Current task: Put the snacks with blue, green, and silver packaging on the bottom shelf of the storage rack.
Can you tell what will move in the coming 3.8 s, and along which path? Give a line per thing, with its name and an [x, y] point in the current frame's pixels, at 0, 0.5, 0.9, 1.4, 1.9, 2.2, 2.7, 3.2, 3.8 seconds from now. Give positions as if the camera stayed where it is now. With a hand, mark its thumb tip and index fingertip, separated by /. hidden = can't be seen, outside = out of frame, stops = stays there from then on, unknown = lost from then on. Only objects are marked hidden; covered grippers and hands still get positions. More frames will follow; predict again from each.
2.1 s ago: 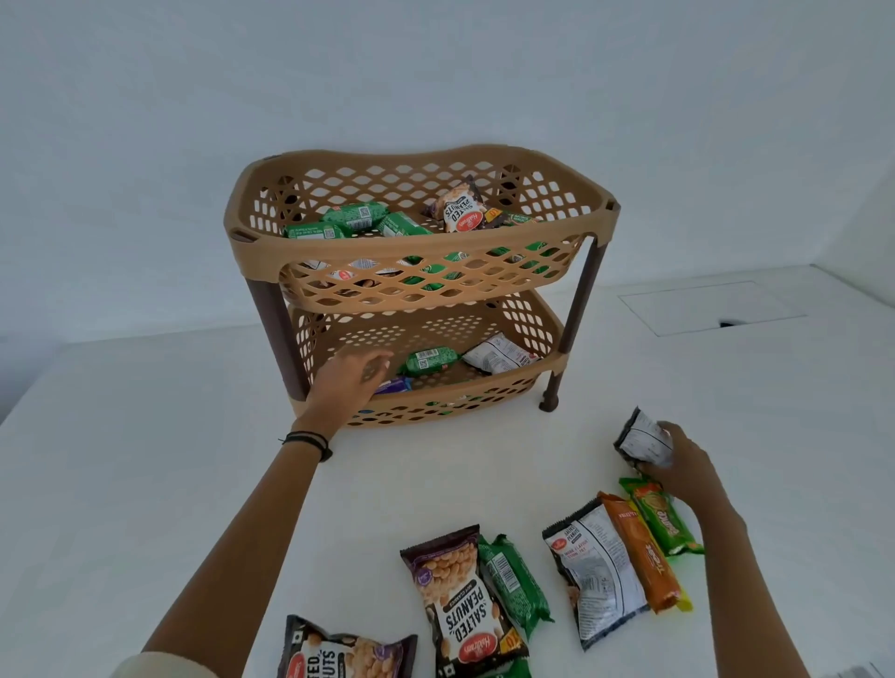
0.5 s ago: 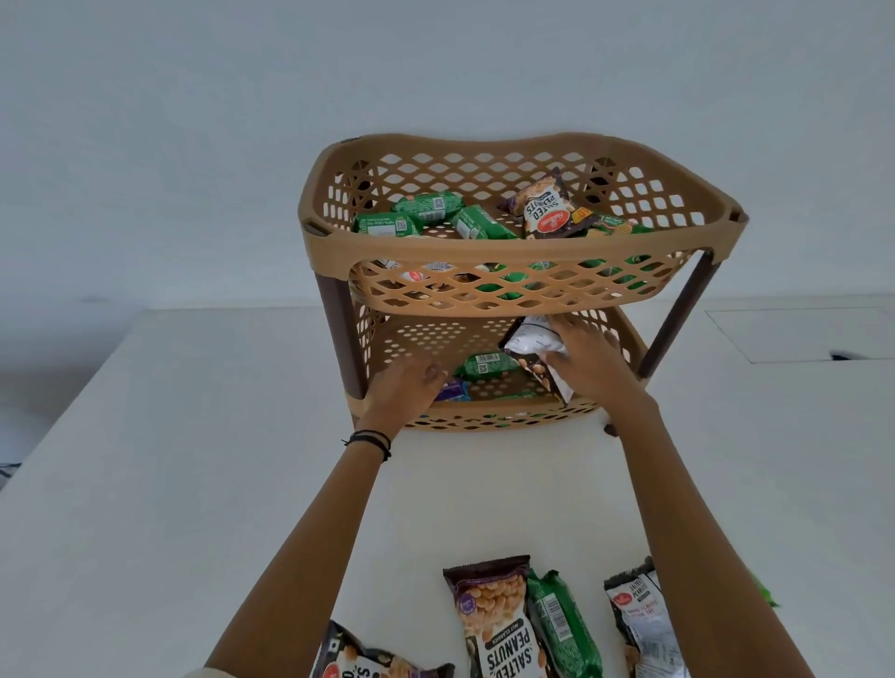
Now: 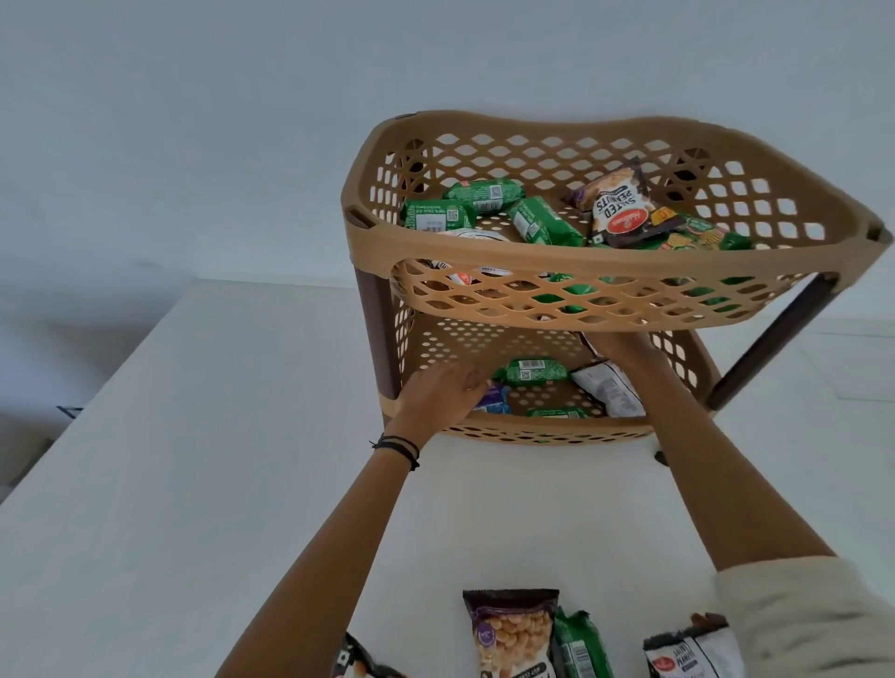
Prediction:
silver-backed snack packet: [571, 351] [554, 339] [559, 341] stops
salted peanuts packet: [513, 643] [513, 643] [513, 643] [513, 643] [513, 643] [513, 643] [521, 658] [501, 602] [503, 592]
dark green biscuit packet: [580, 649] [580, 649] [580, 649] [580, 649] [580, 649] [580, 649] [571, 639] [573, 591] [585, 578]
left hand: [484, 375]/[481, 366] [485, 374]/[479, 367] [483, 374]/[478, 371] [482, 374]/[476, 376] [475, 392]/[487, 387] [515, 544]/[543, 533] [491, 673]/[562, 659] [474, 628]/[517, 577] [481, 625]/[500, 569]

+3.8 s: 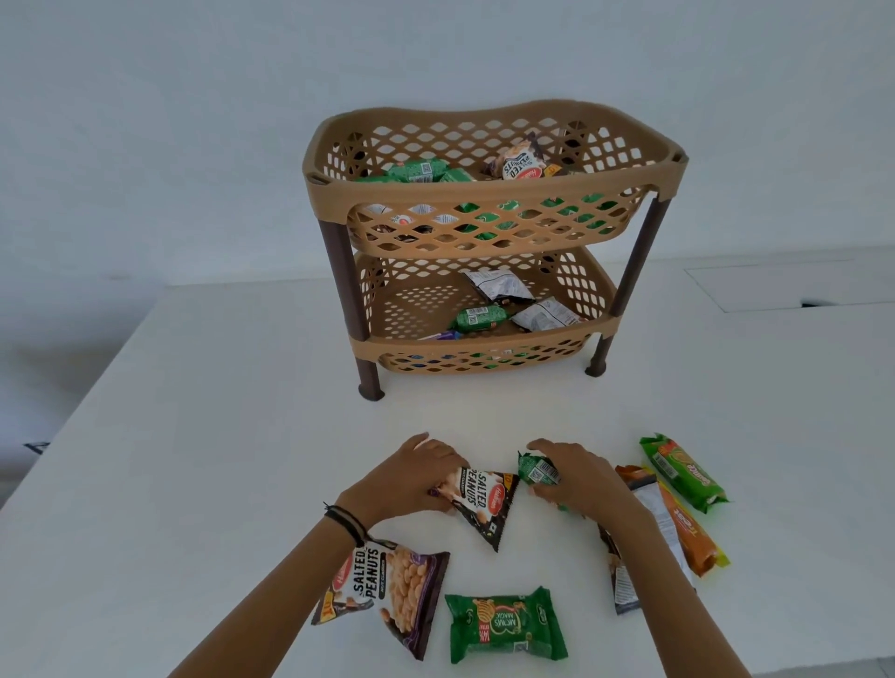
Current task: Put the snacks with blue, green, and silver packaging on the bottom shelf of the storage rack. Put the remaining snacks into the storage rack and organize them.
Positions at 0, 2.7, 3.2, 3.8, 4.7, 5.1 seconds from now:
salted peanuts packet: [477, 496] [388, 319] [414, 309] stops
dark green biscuit packet: [540, 471] [454, 294] [447, 288] stops
orange biscuit packet: [685, 528] [685, 528] [685, 528] [685, 528] [685, 528] [622, 486]
left hand: [456, 502]/[467, 462] [436, 285]/[427, 271] [442, 311]/[444, 309] [438, 344]/[440, 332] [408, 478]/[419, 452] [415, 571]/[428, 509]
right hand: [526, 481]/[525, 438] [457, 271]/[454, 269] [556, 318]/[546, 307] [662, 419]/[653, 403] [658, 495]/[653, 477] [616, 482]/[614, 465]

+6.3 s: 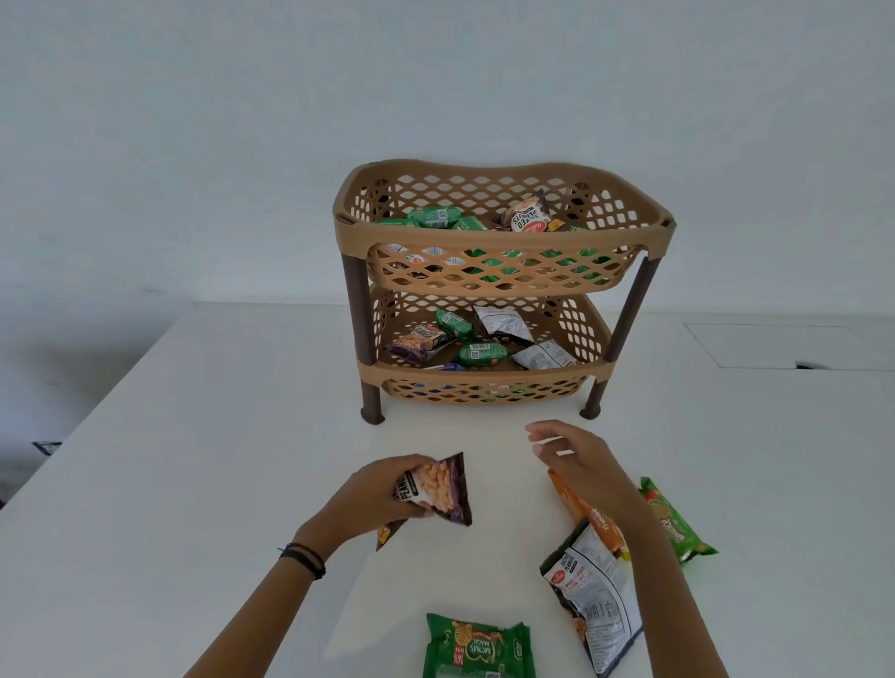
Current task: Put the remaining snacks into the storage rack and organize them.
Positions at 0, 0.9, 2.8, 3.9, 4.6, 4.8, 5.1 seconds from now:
salted peanuts packet: [424, 492] [540, 358] hidden [529, 318] stops
orange biscuit packet: [590, 514] [590, 514] [590, 514] [590, 514] [590, 514] [590, 514] [577, 502]
left hand: [435, 508]/[440, 465] [485, 334]/[488, 314] [434, 333]/[438, 329] [437, 339]/[443, 338] [486, 460]/[509, 447] [470, 476]/[483, 463] [427, 459]/[437, 444]
right hand: [537, 443]/[525, 429] [538, 348]/[550, 336] [542, 312]/[535, 319] [572, 366]/[559, 353] [614, 496]/[609, 479] [588, 514]/[594, 480] [570, 503]/[575, 466]

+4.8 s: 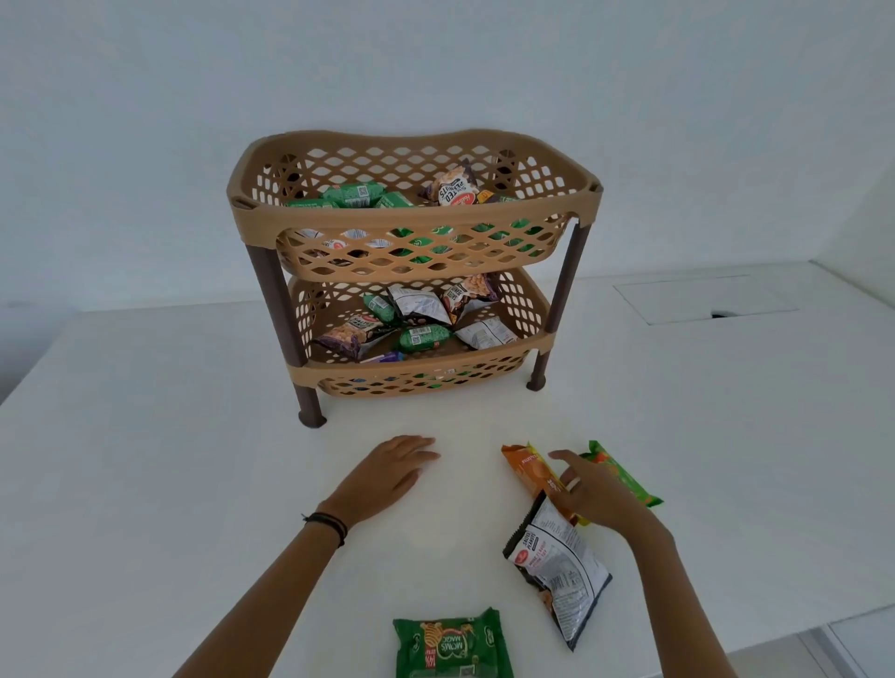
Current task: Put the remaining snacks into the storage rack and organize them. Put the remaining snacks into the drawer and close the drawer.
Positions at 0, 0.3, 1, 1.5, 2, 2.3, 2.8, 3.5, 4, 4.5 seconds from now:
orange biscuit packet: [540, 478] [532, 473] [494, 408] [469, 330] [471, 153] [467, 205] [468, 225] [471, 243] stops
left hand: [424, 469]/[436, 451] [377, 459]/[387, 439] [274, 439]/[279, 423] [273, 428]/[274, 405] [274, 426]/[275, 402] [274, 426]/[274, 403] [273, 424]/[273, 404] [273, 448]/[274, 422] [269, 523]/[269, 489] outside/[207, 666]
right hand: [544, 486]/[546, 452] [526, 478]/[527, 440] [480, 406]/[474, 368] [444, 329]/[425, 278] [457, 148]/[457, 110] [475, 211]/[470, 195] [485, 221]/[474, 216] [545, 201]/[529, 185] [532, 372]/[513, 352] [424, 620]/[390, 605]

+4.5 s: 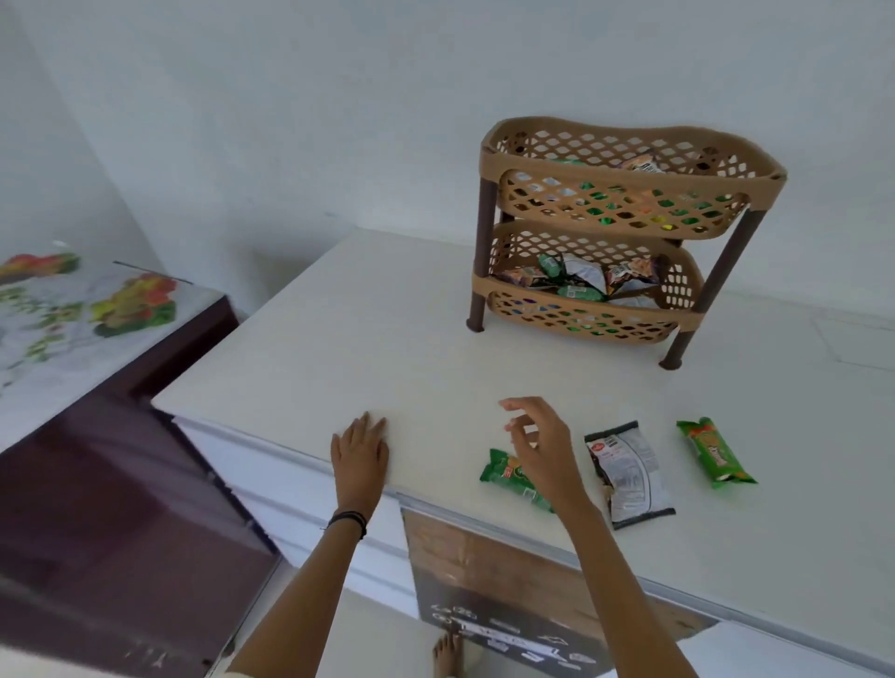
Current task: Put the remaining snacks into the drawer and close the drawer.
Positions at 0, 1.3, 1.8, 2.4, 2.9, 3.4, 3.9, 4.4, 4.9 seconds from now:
white drawer: [287, 475] [287, 475] [275, 480] [275, 484] [274, 488] [253, 512] [227, 538] stops
left hand: [380, 440]/[380, 421] [349, 462]/[345, 477] [340, 464]/[332, 492] [321, 475]/[324, 493] [318, 479]/[319, 493] [287, 535]/[299, 552] [273, 576]/[272, 607] [352, 529]/[362, 538] [477, 490]/[484, 486]
right hand: [516, 421]/[498, 404] [422, 527]/[441, 503] [359, 520]/[358, 488] [368, 551]/[375, 510] [393, 517]/[384, 508] [354, 566]/[362, 536] [318, 641]/[326, 613] [374, 568]/[368, 559] [635, 496]/[627, 483]

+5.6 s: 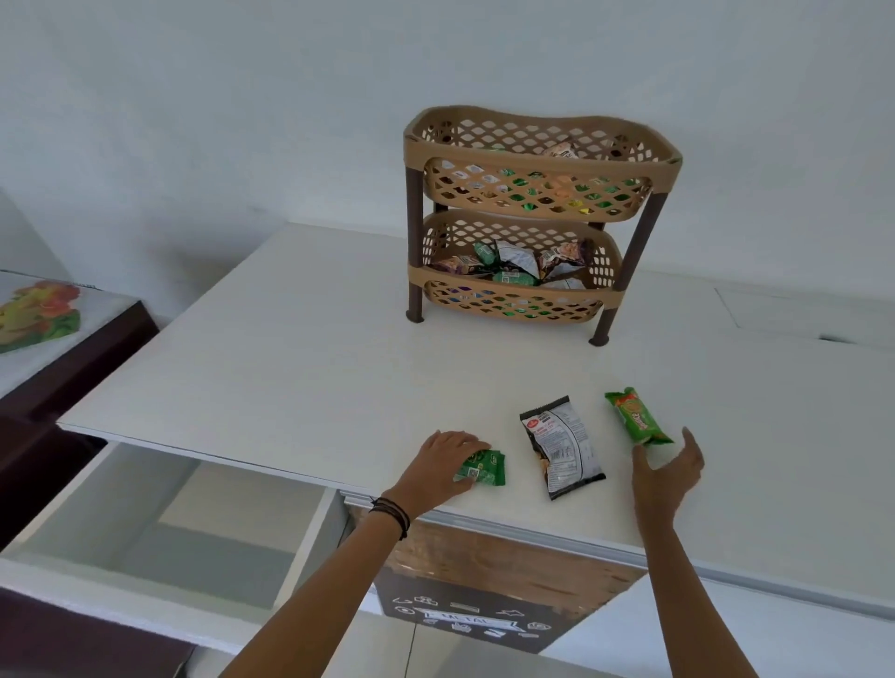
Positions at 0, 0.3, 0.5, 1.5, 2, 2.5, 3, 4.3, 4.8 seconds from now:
dark green biscuit packet: [477, 466] [462, 465] [428, 458] [193, 447] [181, 471] [235, 531] [260, 544] [222, 552] [222, 552]
light green biscuit packet: [638, 417] [629, 413] [630, 416] [291, 421] [260, 545] [269, 590] [276, 584] stops
silver-backed snack packet: [562, 447] [562, 447] [562, 447] [562, 447] [562, 447] [562, 447] [562, 447] [549, 442] [489, 434]
left hand: [473, 477]/[485, 442] [460, 470]/[467, 437] [429, 469]/[432, 434] [203, 470]/[203, 437] [187, 490]/[206, 454] [223, 540]/[249, 511] [249, 547]/[263, 525] [179, 520]/[190, 512] [127, 506]/[140, 496]
right hand: [638, 450]/[682, 432] [624, 435]/[648, 412] [627, 439]/[648, 416] [295, 450]/[298, 412] [262, 548]/[267, 524] [274, 587]/[284, 563] [253, 519]/[255, 505] [527, 437]/[565, 423] [481, 436]/[503, 410]

